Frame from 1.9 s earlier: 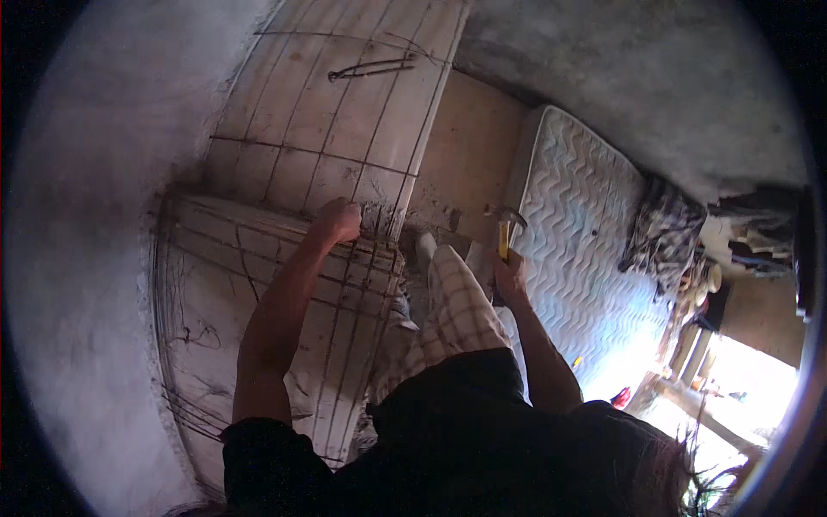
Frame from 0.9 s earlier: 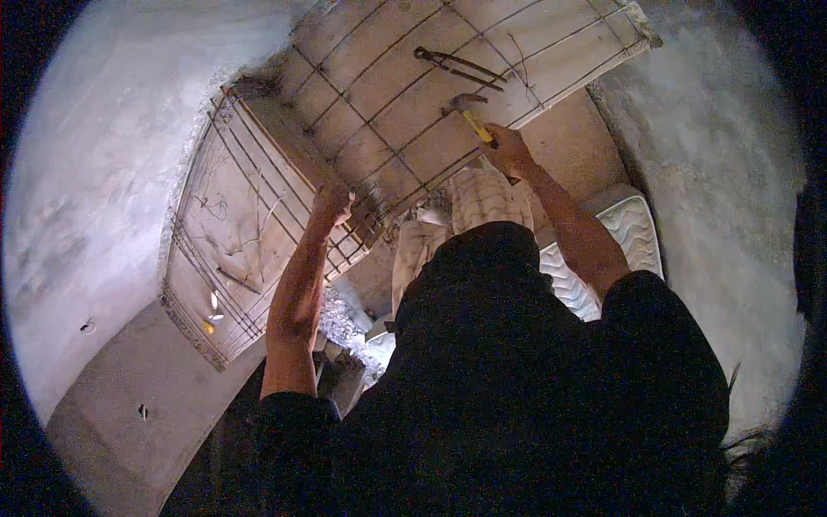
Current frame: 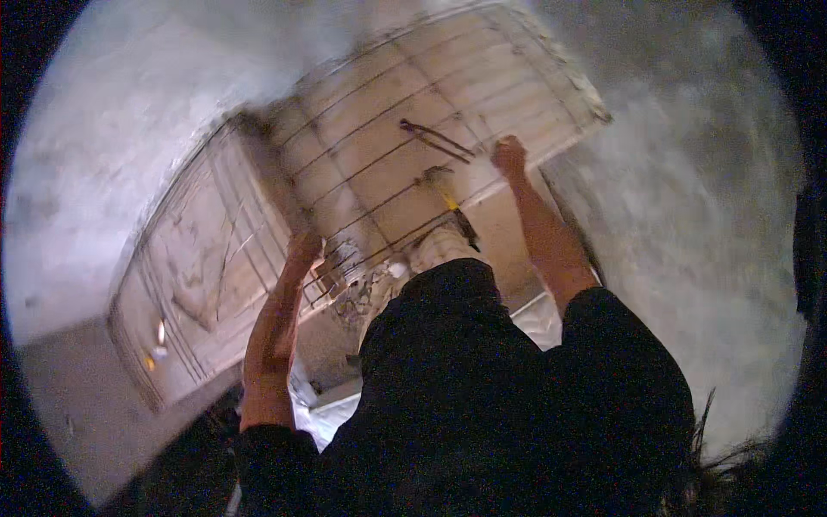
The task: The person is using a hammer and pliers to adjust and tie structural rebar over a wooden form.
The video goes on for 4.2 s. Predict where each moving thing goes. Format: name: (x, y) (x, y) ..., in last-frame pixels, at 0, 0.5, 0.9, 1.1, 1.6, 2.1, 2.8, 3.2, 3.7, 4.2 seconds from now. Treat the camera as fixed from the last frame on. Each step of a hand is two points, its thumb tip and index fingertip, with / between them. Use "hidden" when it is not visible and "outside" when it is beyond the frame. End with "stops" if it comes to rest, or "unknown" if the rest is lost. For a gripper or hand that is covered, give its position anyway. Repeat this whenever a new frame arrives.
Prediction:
short piece of tie wire: (479, 143) (477, 145) (473, 148) (476, 148) (407, 196) (334, 250) (331, 260) (344, 272) (342, 258) (339, 259)
left hand: (322, 263)/(321, 259) (324, 263)/(327, 252) (324, 267)/(329, 254) (326, 265)/(330, 254) (325, 263)/(329, 251) (332, 258)/(327, 253) (332, 273)/(322, 277) (359, 287)/(356, 286) (348, 273)/(349, 271) (346, 274)/(348, 270)
right hand: (483, 152)/(489, 148) (482, 156)/(487, 148) (478, 155)/(482, 154) (482, 158)/(484, 156) (453, 144)/(452, 134) (332, 266)/(333, 264) (334, 269)/(337, 263) (347, 269)/(347, 265) (342, 236)/(344, 236) (350, 236)/(345, 241)

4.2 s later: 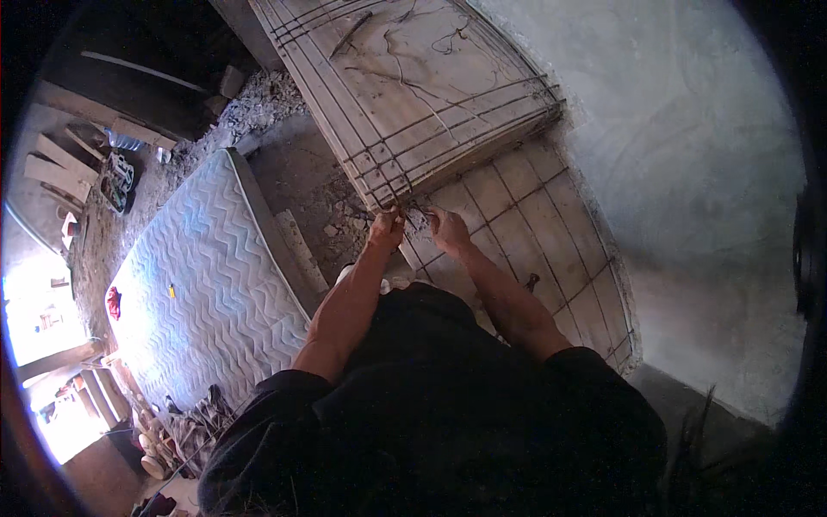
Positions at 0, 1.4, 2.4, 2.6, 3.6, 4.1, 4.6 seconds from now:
left hand: (389, 204)/(394, 207) (398, 214)/(400, 216) (391, 211)/(396, 209) (401, 210)/(406, 212) (400, 213)/(402, 213) (397, 214)/(397, 214) (392, 223)/(393, 225)
right hand: (434, 218)/(428, 210) (420, 206)/(419, 204) (417, 207)/(420, 202) (420, 207)/(426, 199) (422, 206)/(428, 201) (421, 219)/(416, 211) (414, 213)/(411, 205)

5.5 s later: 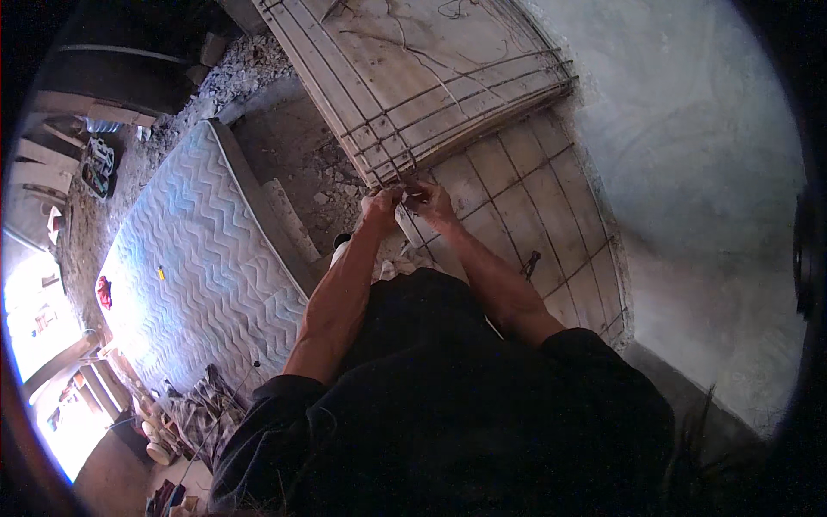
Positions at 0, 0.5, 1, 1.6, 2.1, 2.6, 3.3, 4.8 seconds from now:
long-handled steel pincers: (530, 266) (530, 266) (530, 266) (530, 266) (530, 266) (530, 266) (530, 266) (431, 224)
right hand: (407, 199)/(406, 188) (404, 191)/(408, 190) (404, 190)/(410, 189) (410, 186)/(412, 189) (412, 185)/(413, 184) (416, 195)/(412, 185) (406, 190)/(404, 193) (443, 234)/(444, 222)

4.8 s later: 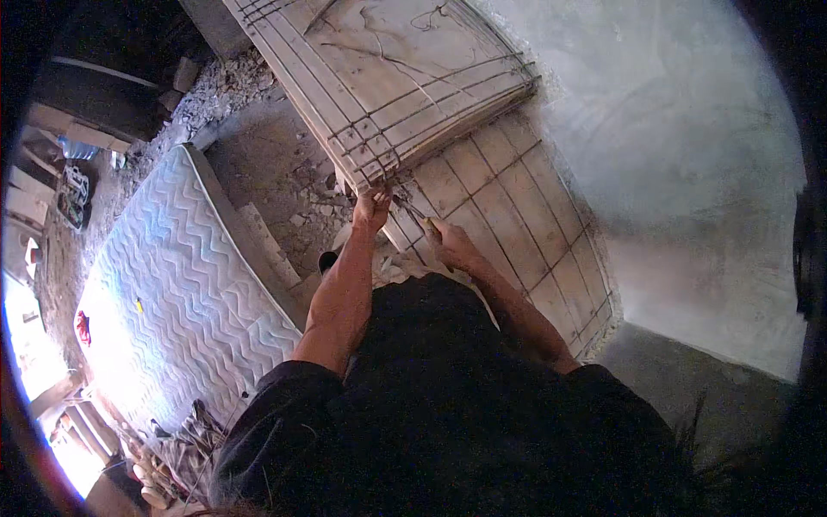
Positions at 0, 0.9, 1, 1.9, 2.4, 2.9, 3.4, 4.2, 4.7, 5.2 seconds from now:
left hand: (378, 186)/(379, 183) (378, 186)/(379, 187) (378, 186)/(379, 188) (377, 187)/(376, 189) (376, 190)/(377, 191) (372, 189)/(374, 188) (374, 195)/(382, 192) (393, 189)/(419, 198) (418, 203)/(417, 208) (413, 196)/(416, 202)
right hand: (428, 232)/(427, 221) (417, 226)/(416, 215) (417, 225)/(416, 214) (418, 221)/(423, 211) (413, 231)/(421, 230) (433, 226)/(442, 215) (431, 218)/(426, 233) (432, 222)/(442, 223) (433, 218)/(430, 238) (430, 247)/(432, 245)

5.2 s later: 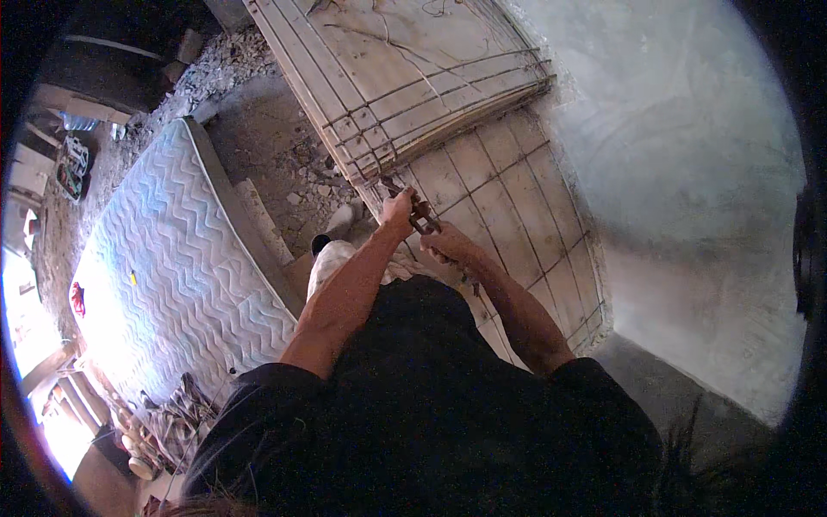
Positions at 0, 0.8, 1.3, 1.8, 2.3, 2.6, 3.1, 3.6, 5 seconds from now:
long-handled steel pincers: (421, 218) (431, 199) (440, 175) (440, 202) (422, 213) (418, 215) stops
left hand: (413, 187)/(416, 193) (411, 188)/(415, 197) (410, 171)/(425, 174) (411, 184)/(425, 190) (423, 192)/(419, 201) (391, 190)/(394, 193) (367, 191)/(375, 179) (362, 190)/(377, 176) (396, 190)/(399, 194)
right hand: (424, 244)/(427, 241) (446, 190)/(445, 217) (445, 170)/(452, 191) (444, 203)/(451, 232) (429, 225)/(430, 225) (441, 214)/(431, 239) (426, 226)/(418, 230) (426, 224)/(415, 222) (425, 225)/(414, 237)

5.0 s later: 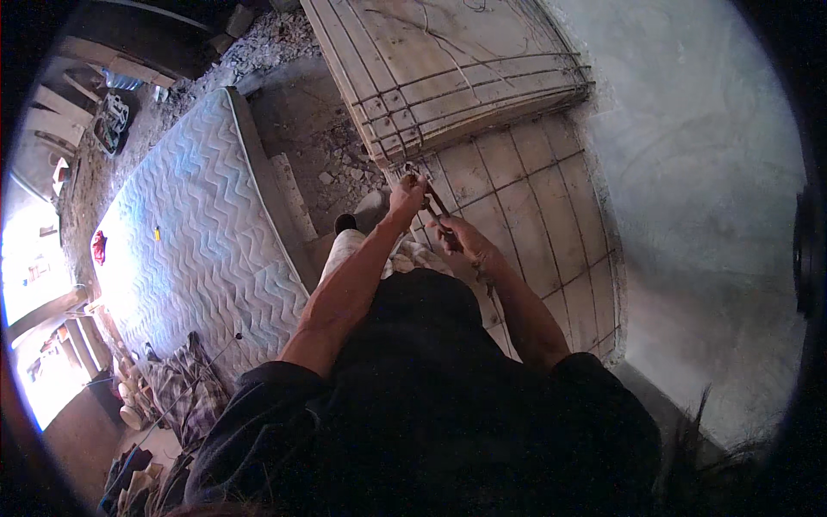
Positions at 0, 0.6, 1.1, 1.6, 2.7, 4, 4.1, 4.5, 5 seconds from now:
long-handled steel pincers: (435, 207) (444, 206) (505, 220) (526, 237) (520, 238) (520, 238) (520, 238) (520, 238) hidden
left hand: (422, 178)/(426, 183) (419, 184)/(410, 187) (431, 225)/(426, 222) (313, 195)/(316, 202) (303, 263)/(302, 255) (291, 189)/(293, 196) (288, 209)/(290, 218) (296, 271)/(294, 280) (282, 245)/(282, 251)
right hand: (446, 216)/(434, 226) (453, 222)/(444, 213) (510, 237)/(501, 225) (510, 252)/(530, 241) (550, 136)/(556, 137) (567, 32)/(576, 20) (568, 5)/outside outside outside

